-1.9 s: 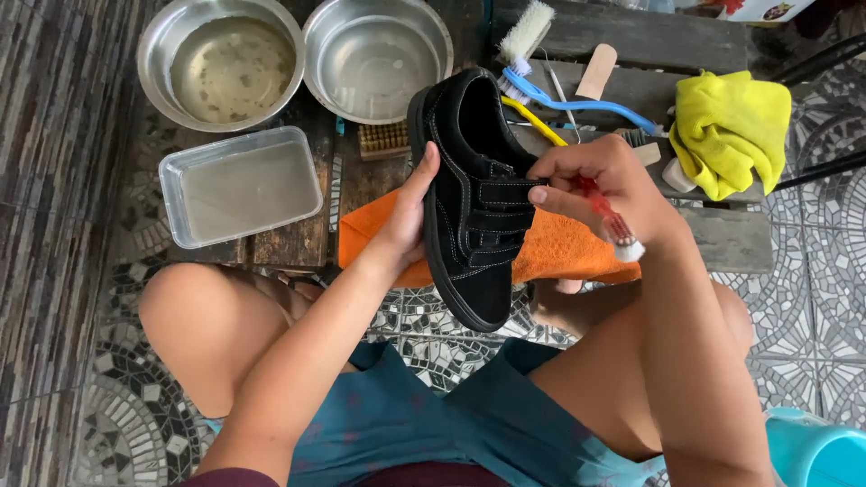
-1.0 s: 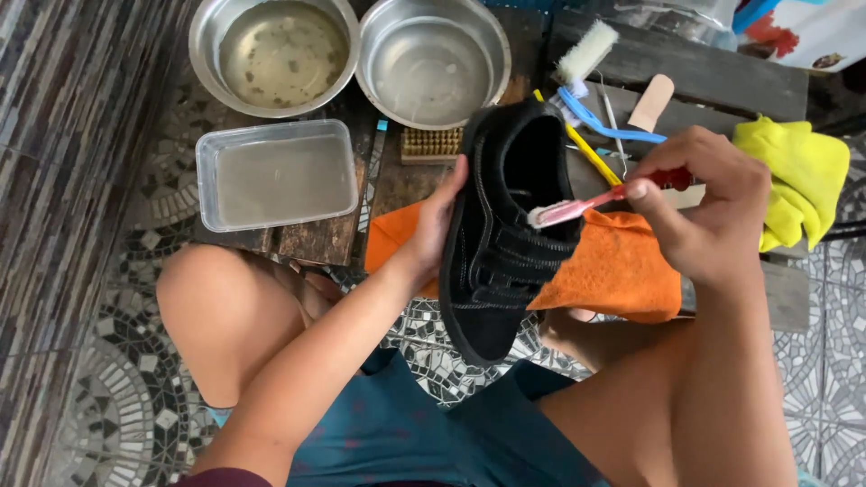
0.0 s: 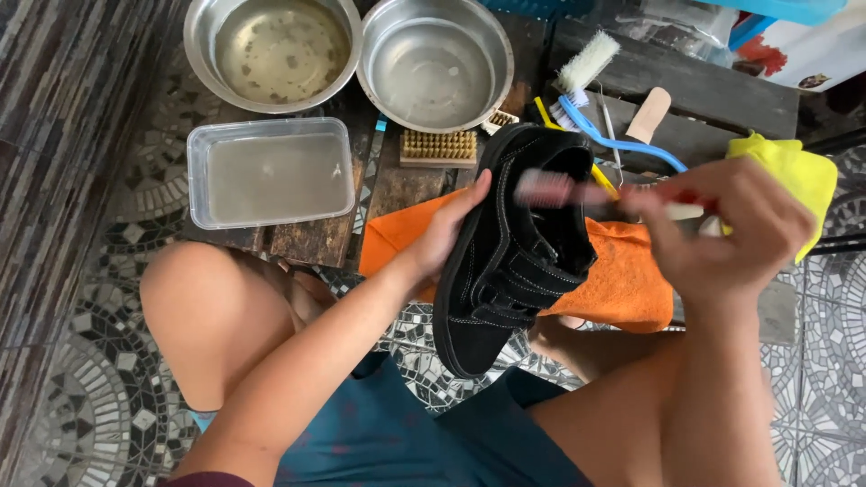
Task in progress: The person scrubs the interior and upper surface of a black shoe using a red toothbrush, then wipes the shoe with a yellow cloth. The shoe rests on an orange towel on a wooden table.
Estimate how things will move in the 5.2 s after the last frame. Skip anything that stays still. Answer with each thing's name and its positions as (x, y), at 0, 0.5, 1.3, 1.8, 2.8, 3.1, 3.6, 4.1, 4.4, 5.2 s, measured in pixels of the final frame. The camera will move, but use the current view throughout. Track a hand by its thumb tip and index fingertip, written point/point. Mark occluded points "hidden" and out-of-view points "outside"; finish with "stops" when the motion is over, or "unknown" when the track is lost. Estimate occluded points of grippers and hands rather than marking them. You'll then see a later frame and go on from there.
black velcro shoe: (514, 248) (516, 248) (511, 247) (514, 244) (505, 245) (511, 242) (513, 252) (529, 261) (527, 268) (531, 269)
red toothbrush: (612, 196) (608, 192) (570, 103) (509, 84) (662, 217) (653, 242) (661, 224) (681, 180) (666, 178) (667, 171)
left hand: (485, 176)/(532, 191) (485, 180)/(529, 181) (483, 184)/(518, 220) (489, 186)/(528, 209) (471, 185)/(510, 210) (471, 181)/(507, 206) (493, 173)/(534, 179) (519, 192)/(535, 193) (521, 189)/(530, 148) (589, 294)/(559, 243)
right hand: (623, 197)/(656, 193) (625, 169)/(646, 185) (588, 113)/(590, 103) (534, 93)/(538, 88) (675, 217)/(705, 227) (654, 242)/(676, 243) (672, 225)/(688, 231) (704, 180)/(692, 220) (690, 183)/(680, 224) (681, 178)/(688, 188)

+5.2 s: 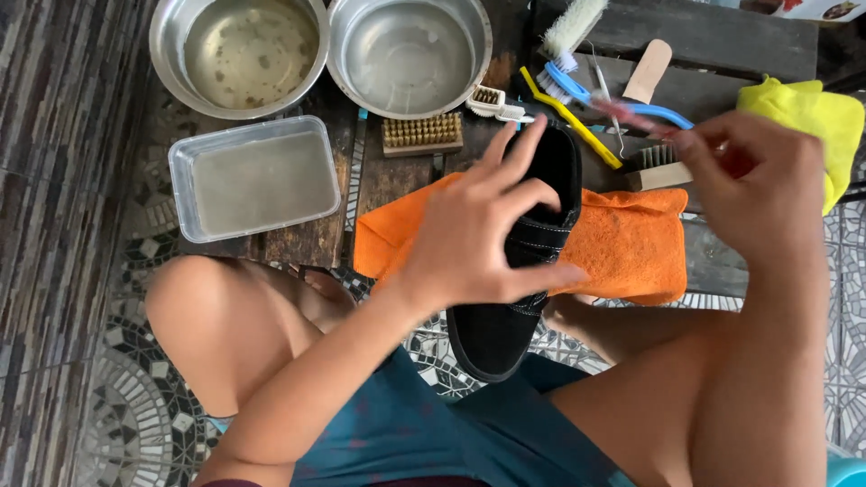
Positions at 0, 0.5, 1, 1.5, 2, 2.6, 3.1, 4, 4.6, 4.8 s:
black velcro shoe: (521, 253) (499, 243) (494, 238) (502, 225) (511, 229) stops
red toothbrush: (666, 133) (659, 146) (643, 228) (652, 175) (604, 189) (616, 165) (617, 175) (617, 167) (626, 163) (620, 171)
left hand: (581, 275)/(550, 223) (513, 211)/(491, 219) (498, 189)/(499, 187) (527, 214)/(510, 222) (547, 224)/(524, 233) (545, 226)/(523, 230) (550, 229)/(525, 239) (552, 221)/(530, 230) stops
right hand: (681, 138)/(689, 148) (667, 133)/(676, 168) (639, 233)/(674, 251) (641, 168)/(669, 180) (597, 182)/(611, 202) (606, 164)/(631, 173) (604, 175)/(639, 175) (597, 164)/(665, 165) (609, 159)/(674, 163) (603, 171)/(659, 169)

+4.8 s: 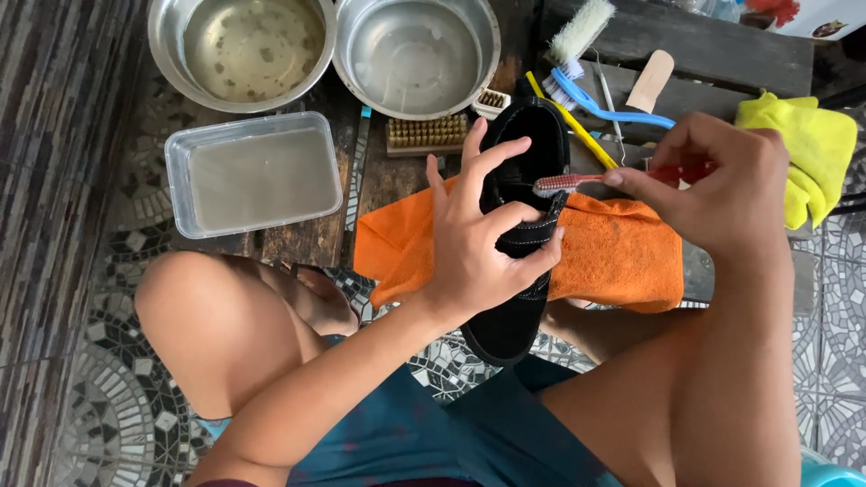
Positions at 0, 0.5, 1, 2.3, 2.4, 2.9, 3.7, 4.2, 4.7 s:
red toothbrush: (622, 177) (639, 129) (648, 134) (621, 146) (599, 162) (569, 171) (593, 153) (602, 146) (638, 133)
left hand: (559, 229)/(537, 234) (559, 229)/(536, 235) (566, 236)/(545, 237) (520, 213)/(504, 137) (522, 218)/(504, 137) (527, 222)/(505, 141) stops
right hand: (605, 177)/(661, 177) (617, 130)/(685, 124) (620, 132)/(693, 134) (608, 143)/(664, 147) (600, 158)/(628, 157) (570, 173)/(613, 178) (581, 150)/(630, 153) (592, 138)/(640, 148) (624, 126)/(683, 138)

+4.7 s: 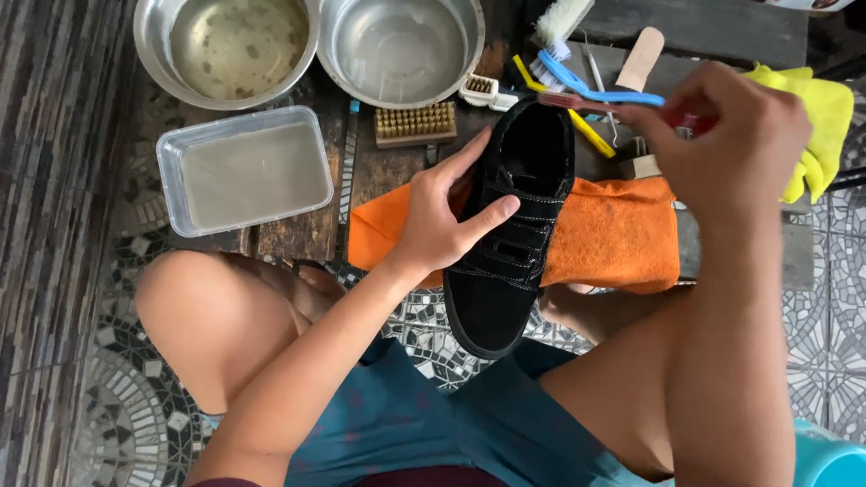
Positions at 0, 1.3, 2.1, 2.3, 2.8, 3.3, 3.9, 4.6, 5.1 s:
red toothbrush: (625, 111) (560, 154) (564, 164) (569, 171) (568, 172) (563, 149) (575, 125) (632, 113) (631, 110)
right hand: (612, 105)/(671, 114) (563, 154)/(615, 168) (565, 161)/(617, 175) (570, 171)/(620, 177) (566, 170)/(609, 173) (558, 149)/(602, 151) (569, 117)/(620, 133) (619, 102)/(676, 113) (621, 101)/(676, 117)

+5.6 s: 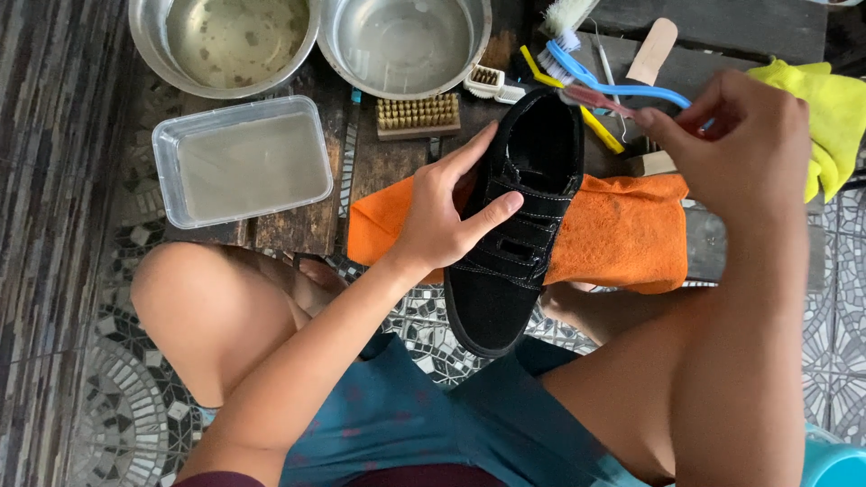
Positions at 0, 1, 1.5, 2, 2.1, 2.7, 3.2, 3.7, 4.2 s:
red toothbrush: (636, 116) (637, 157) (639, 142) (632, 144) (631, 167) (627, 111) (630, 114) (626, 173) (626, 105)
right hand: (643, 112)/(693, 133) (641, 151)/(694, 166) (635, 135)/(699, 152) (628, 139)/(692, 156) (633, 165)/(689, 179) (619, 105)/(681, 118) (624, 109)/(682, 121) (627, 169)/(680, 187) (616, 100)/(680, 108)

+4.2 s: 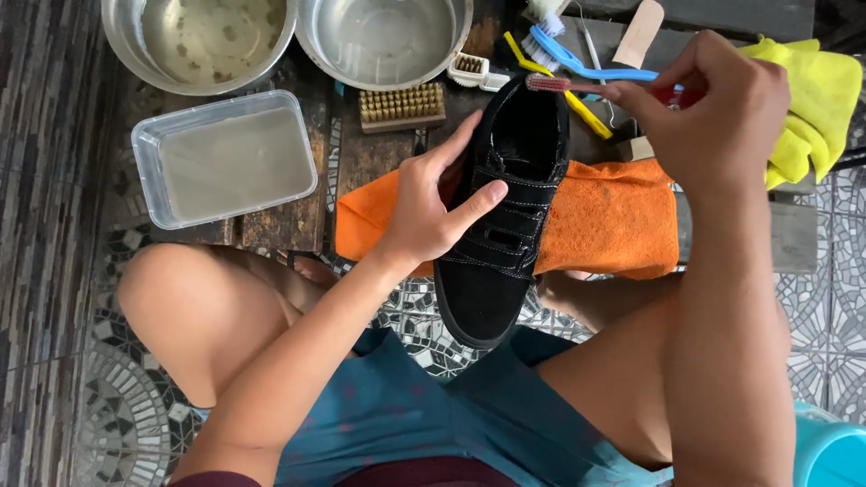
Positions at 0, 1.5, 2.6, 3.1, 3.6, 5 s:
red toothbrush: (612, 89) (557, 140) (574, 109) (577, 109) (602, 94) (621, 125)
right hand: (601, 84)/(666, 90) (554, 138)/(613, 154) (551, 100)/(618, 114) (562, 98)/(622, 116) (595, 85)/(649, 106) (615, 123)/(667, 146)

